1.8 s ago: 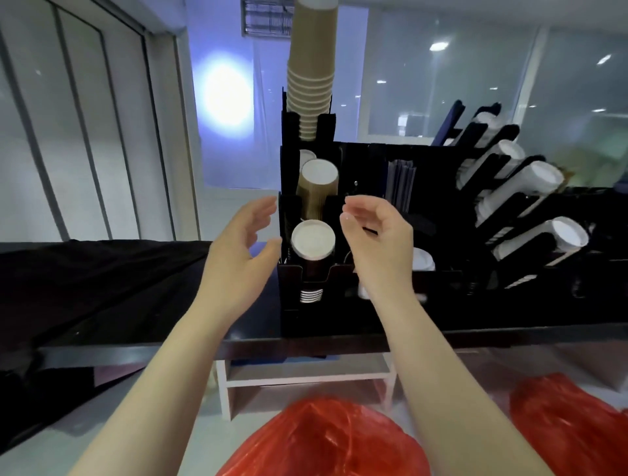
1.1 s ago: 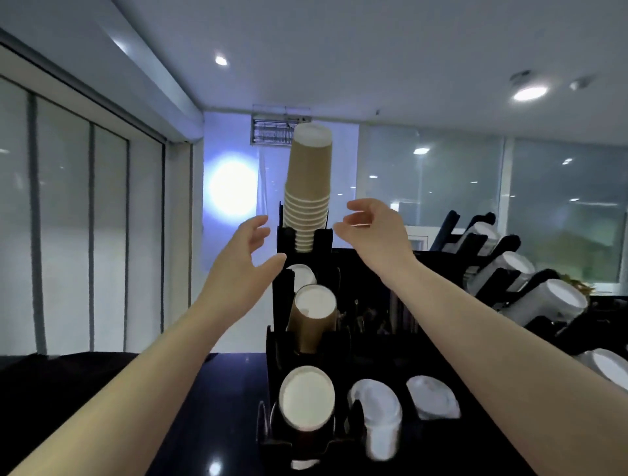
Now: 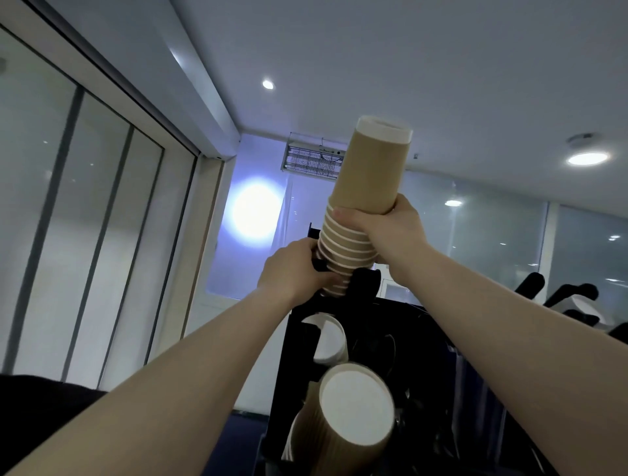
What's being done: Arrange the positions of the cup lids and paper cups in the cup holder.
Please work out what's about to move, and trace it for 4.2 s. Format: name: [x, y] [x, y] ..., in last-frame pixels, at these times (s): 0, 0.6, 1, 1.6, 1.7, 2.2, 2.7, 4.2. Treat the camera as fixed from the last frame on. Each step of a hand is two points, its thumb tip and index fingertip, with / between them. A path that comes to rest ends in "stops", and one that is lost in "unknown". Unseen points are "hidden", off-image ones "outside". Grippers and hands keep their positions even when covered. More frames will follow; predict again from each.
tall stack of brown paper cups: [363, 191] [363, 192] [361, 186] [357, 192] [359, 192] [363, 192] [380, 154] [352, 234]
left hand: [339, 274]/[328, 256] [338, 273]/[330, 256] [369, 266]/[353, 233] [347, 243]/[336, 217] [349, 242]/[339, 217] [357, 236]/[344, 211] [362, 204]/[350, 185] [356, 305]/[326, 260]
right hand: [334, 209]/[368, 196] [335, 203]/[366, 194] [331, 218]/[365, 194] [329, 270]/[347, 232] [329, 267]/[349, 233] [333, 262]/[357, 227] [344, 224]/[369, 200] [330, 321]/[351, 243]

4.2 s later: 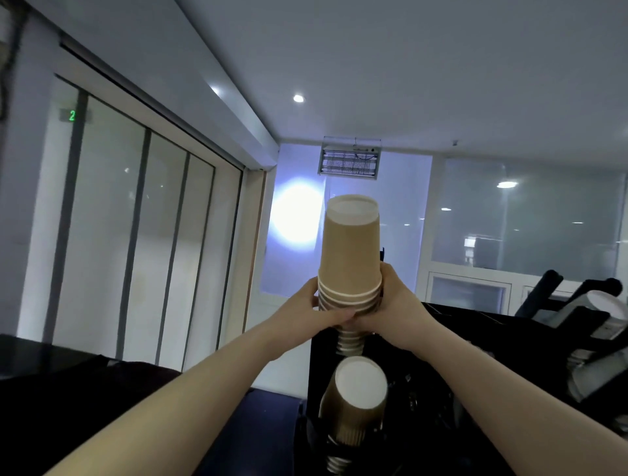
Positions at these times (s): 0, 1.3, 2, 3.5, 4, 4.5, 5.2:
tall stack of brown paper cups: [350, 260] [342, 291] [339, 290] [343, 285] [358, 285] [372, 276] [354, 283]
left hand: [357, 312]/[339, 276] [353, 343]/[336, 301] [356, 343]/[332, 309] [325, 278]/[322, 304] [316, 272]/[326, 311] [347, 318]/[355, 291] [349, 330]/[350, 303]
right hand: [336, 324]/[354, 263] [331, 303]/[340, 261] [312, 296]/[337, 260] [320, 313]/[338, 304] [336, 307]/[347, 301] [357, 294]/[370, 285] [352, 328]/[358, 298]

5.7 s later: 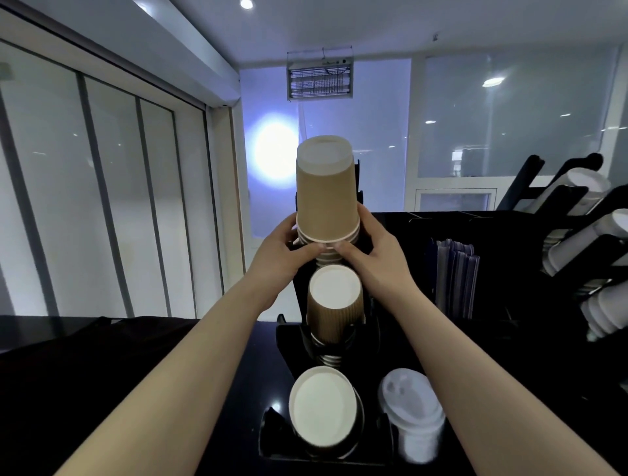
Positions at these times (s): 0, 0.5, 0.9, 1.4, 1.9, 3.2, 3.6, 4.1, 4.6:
tall stack of brown paper cups: [327, 194] [333, 185] [322, 148] [332, 120] [364, 79] outside outside outside outside
left hand: [324, 245]/[317, 210] [326, 234]/[319, 196] [318, 195]/[314, 157] [320, 177]/[301, 137] [258, 138]/[240, 105] outside outside outside unknown
right hand: [332, 240]/[350, 200] [337, 233]/[349, 198] [305, 219]/[341, 154] [297, 193]/[343, 125] [293, 155]/[360, 78] outside outside outside unknown

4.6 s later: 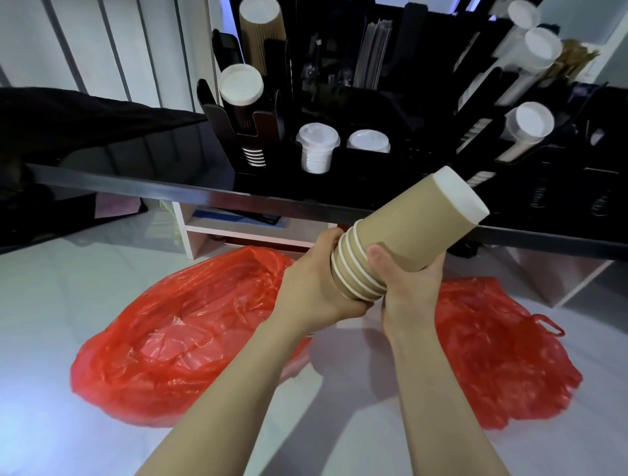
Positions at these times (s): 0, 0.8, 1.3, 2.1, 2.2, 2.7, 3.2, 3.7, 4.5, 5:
tall stack of brown paper cups: [402, 236] [420, 139] outside outside outside outside outside outside stops
medium stack of brown paper cups: hidden [318, 254] [206, 48] outside outside outside outside outside outside [281, 2]
left hand: [372, 301]/[351, 232] [341, 270]/[330, 201] [206, 70]/outside outside outside outside outside outside outside outside
right hand: [368, 249]/[408, 219] [430, 140]/[404, 139] outside outside outside outside outside outside outside outside

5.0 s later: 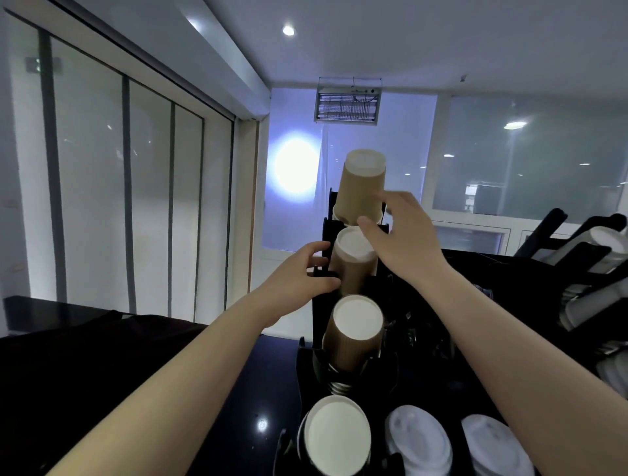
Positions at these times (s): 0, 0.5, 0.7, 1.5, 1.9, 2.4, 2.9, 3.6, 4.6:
tall stack of brown paper cups: [360, 186] [361, 185] [362, 182] [368, 180] [392, 117] outside [543, 10] hidden hidden
left hand: [337, 279]/[331, 243] [334, 253]/[328, 240] [325, 228]/[322, 215] [340, 191]/[341, 196] [356, 128]/[370, 126] [340, 158]/[327, 122] [287, 226]/[286, 216] [193, 287]/[210, 280] [229, 310]/[247, 293]
right hand: [360, 218]/[367, 194] [364, 187]/[378, 149] [351, 200]/[378, 178] [351, 194]/[364, 189] [349, 149]/[387, 112] [383, 119]/[448, 77] [415, 110]/[483, 72] [432, 155]/[475, 132] [552, 184]/outside

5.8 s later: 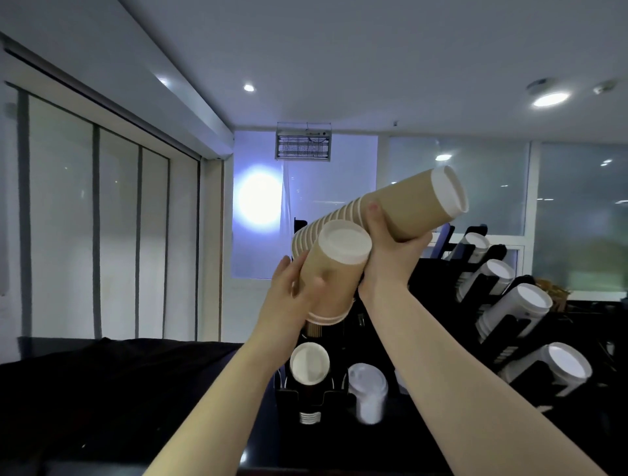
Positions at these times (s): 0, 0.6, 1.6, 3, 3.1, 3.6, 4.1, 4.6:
tall stack of brown paper cups: [388, 214] [371, 172] [318, 184] [316, 215] stops
short stack of brown paper cups: [334, 271] [287, 218] [289, 237] [315, 256] stops
left hand: [331, 278]/[318, 253] [305, 235]/[287, 209] [299, 252]/[287, 230] [320, 281]/[309, 254] [319, 284]/[311, 265] [317, 281]/[306, 250] [316, 288]/[318, 257] [330, 412]/[336, 368]
right hand: [367, 205]/[405, 213] [352, 169]/[395, 158] [303, 193]/[326, 169] [339, 251]/[341, 238] [324, 248]/[329, 231] [312, 254]/[321, 235] [338, 267]/[331, 256] [388, 396]/[377, 384]

